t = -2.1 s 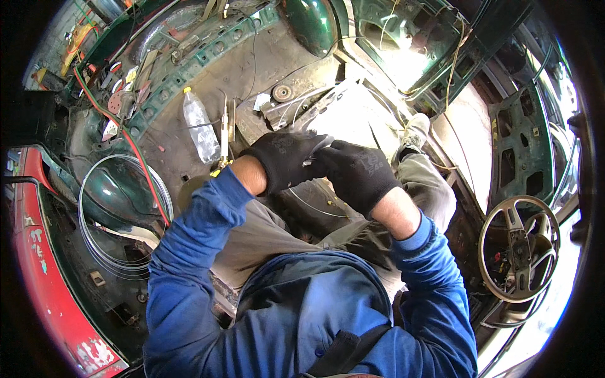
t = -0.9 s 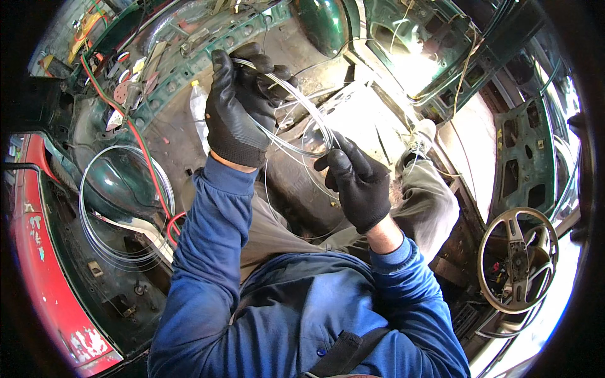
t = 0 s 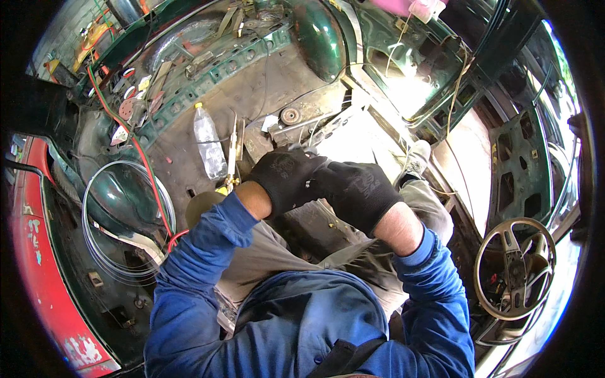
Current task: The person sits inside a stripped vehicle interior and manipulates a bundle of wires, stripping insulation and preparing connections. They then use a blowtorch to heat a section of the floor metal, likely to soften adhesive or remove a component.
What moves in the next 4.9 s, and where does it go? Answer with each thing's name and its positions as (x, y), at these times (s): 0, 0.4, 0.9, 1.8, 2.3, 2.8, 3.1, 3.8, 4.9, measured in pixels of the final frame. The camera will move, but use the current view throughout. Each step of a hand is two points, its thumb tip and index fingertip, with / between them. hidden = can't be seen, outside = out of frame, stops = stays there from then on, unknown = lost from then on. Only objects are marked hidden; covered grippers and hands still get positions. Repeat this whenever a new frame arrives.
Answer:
small coil of silver wire: (308, 165) (302, 169) (280, 146) (297, 153) (314, 185) (287, 146) (285, 154) (313, 178) (284, 147)
left hand: (319, 193)/(321, 164) (319, 181)/(318, 174) (231, 95)/(273, 94) (288, 147)/(262, 103) (316, 197)/(315, 188) (229, 95)/(276, 93) (225, 105)/(265, 100) (322, 197)/(321, 167) (226, 101)/(262, 100)
right hand: (328, 193)/(316, 182) (351, 174)/(344, 161) (328, 175)/(329, 143) (349, 181)/(335, 168) (337, 191)/(324, 181) (329, 173)/(328, 147) (325, 187)/(320, 177) (328, 191)/(318, 182) (322, 178)/(321, 153)

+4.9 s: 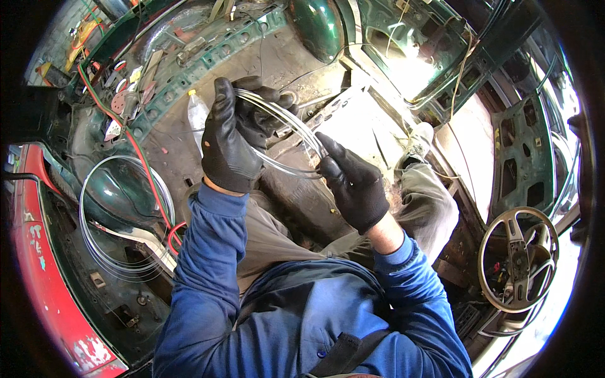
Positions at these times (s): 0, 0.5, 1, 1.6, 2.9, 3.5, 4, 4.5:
small coil of silver wire: (281, 133) (292, 126) (304, 165) (274, 142) (299, 174) (264, 132) (289, 145) (300, 173)
left hand: (215, 86)/(255, 83) (235, 100)/(245, 87) (311, 188)/(319, 160) (219, 85)/(260, 79) (306, 185)/(315, 173) (194, 100)/(228, 80) (238, 121)/(237, 97) (306, 184)/(315, 174)
right hand: (322, 165)/(321, 138) (351, 155)/(340, 146) (319, 186)/(302, 178) (331, 142)/(325, 113) (327, 163)/(322, 149) (312, 161)/(311, 134) (341, 164)/(329, 154) (321, 167)/(316, 153)

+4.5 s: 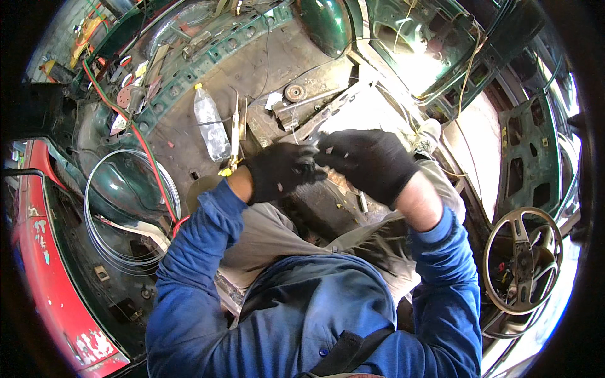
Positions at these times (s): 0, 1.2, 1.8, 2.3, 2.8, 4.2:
small coil of silver wire: (306, 167) (300, 124) (300, 150) (288, 76) (291, 84) (294, 96)
left hand: (312, 179)/(321, 168) (247, 111)/(235, 90) (326, 149)/(333, 142) (213, 44)/(254, 24) (213, 48)/(254, 33) (238, 52)/(274, 39)
right hand: (328, 161)/(323, 148) (355, 128)/(351, 125) (339, 130)/(329, 120) (356, 102)/(355, 80) (342, 121)/(336, 119) (368, 109)/(364, 86)

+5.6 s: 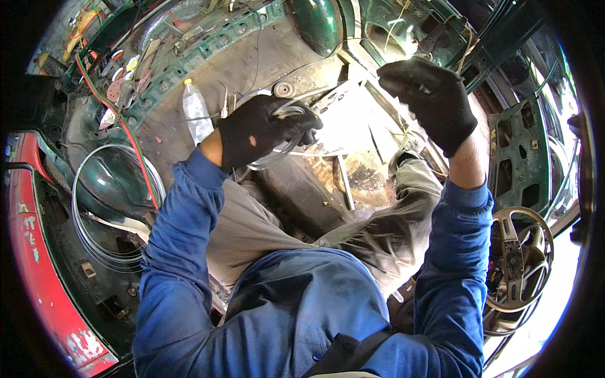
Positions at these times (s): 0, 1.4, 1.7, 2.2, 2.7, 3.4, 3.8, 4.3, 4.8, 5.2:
small coil of silver wire: (282, 134) (302, 145) (290, 163) (296, 137) (243, 112) (228, 94) (225, 105) (231, 115) (217, 110) (226, 108)
left hand: (300, 128)/(316, 122) (308, 156)/(311, 107) (294, 150)/(307, 137) (261, 78)/(268, 46) (204, 64)/(217, 35) (179, 46)/(212, 37) (172, 55)/(207, 50) (180, 68)/(214, 59) (175, 67)/(198, 57) (185, 56)/(213, 49)
right hand: (389, 91)/(379, 81) (330, 154)/(318, 143) (331, 141)/(324, 126) (354, 152)/(344, 132) (408, 192)/(418, 153) (383, 263)/(377, 259) (370, 273)/(369, 258) (376, 258)/(375, 253) (379, 285)/(379, 274) (368, 276)/(374, 266)

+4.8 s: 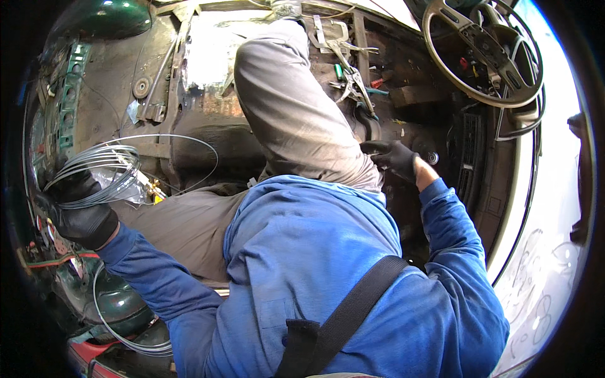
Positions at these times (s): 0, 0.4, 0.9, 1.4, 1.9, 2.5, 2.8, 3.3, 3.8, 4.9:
small coil of silver wire: (96, 175) (94, 170) (96, 167) (104, 152) (103, 144) (156, 115) (151, 127) (110, 165) (63, 150) (123, 132)
left hand: (46, 197)/(49, 169) (38, 189)/(45, 157) (39, 189)/(44, 156) (37, 187)/(42, 145) (49, 183)/(55, 148) (175, 126)/(115, 85) (176, 135)/(167, 94) (85, 129)/(115, 114) (18, 204)/(17, 153) (135, 128)/(147, 111)
right hand: (369, 159)/(360, 147) (352, 157)/(349, 143) (357, 150)/(346, 137) (178, 112)/(157, 74) (157, 122)/(140, 100) (179, 92)/(164, 98) (163, 119)/(151, 120) (126, 39)/(100, 46) (116, 117)/(95, 103) (140, 69)/(121, 76)

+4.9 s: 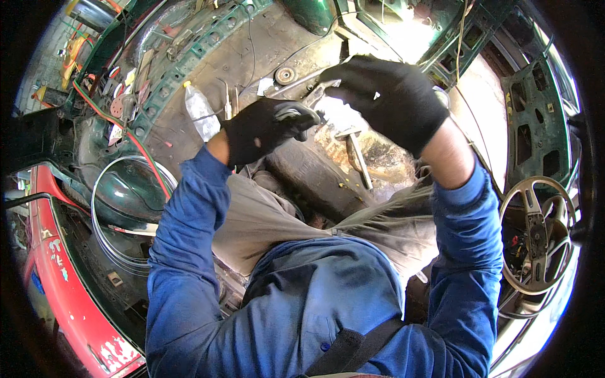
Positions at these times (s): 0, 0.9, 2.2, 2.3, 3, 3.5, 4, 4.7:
small coil of silver wire: (293, 118) (264, 90) (311, 134) (289, 142) (231, 95) (235, 104) (278, 114) (287, 119)
left hand: (304, 124)/(315, 119) (180, 37)/(222, 27) (325, 143)/(329, 128) (317, 131)/(322, 125) (174, 78)/(203, 61) (201, 66)/(230, 63) (234, 70)/(262, 66) (255, 54)/(266, 85)
right hand: (344, 95)/(329, 85) (343, 113)/(325, 98) (333, 124)/(333, 111) (353, 96)/(348, 82) (318, 121)/(309, 125) (322, 139)/(318, 141) (277, 138)/(281, 143) (273, 137)/(278, 124)

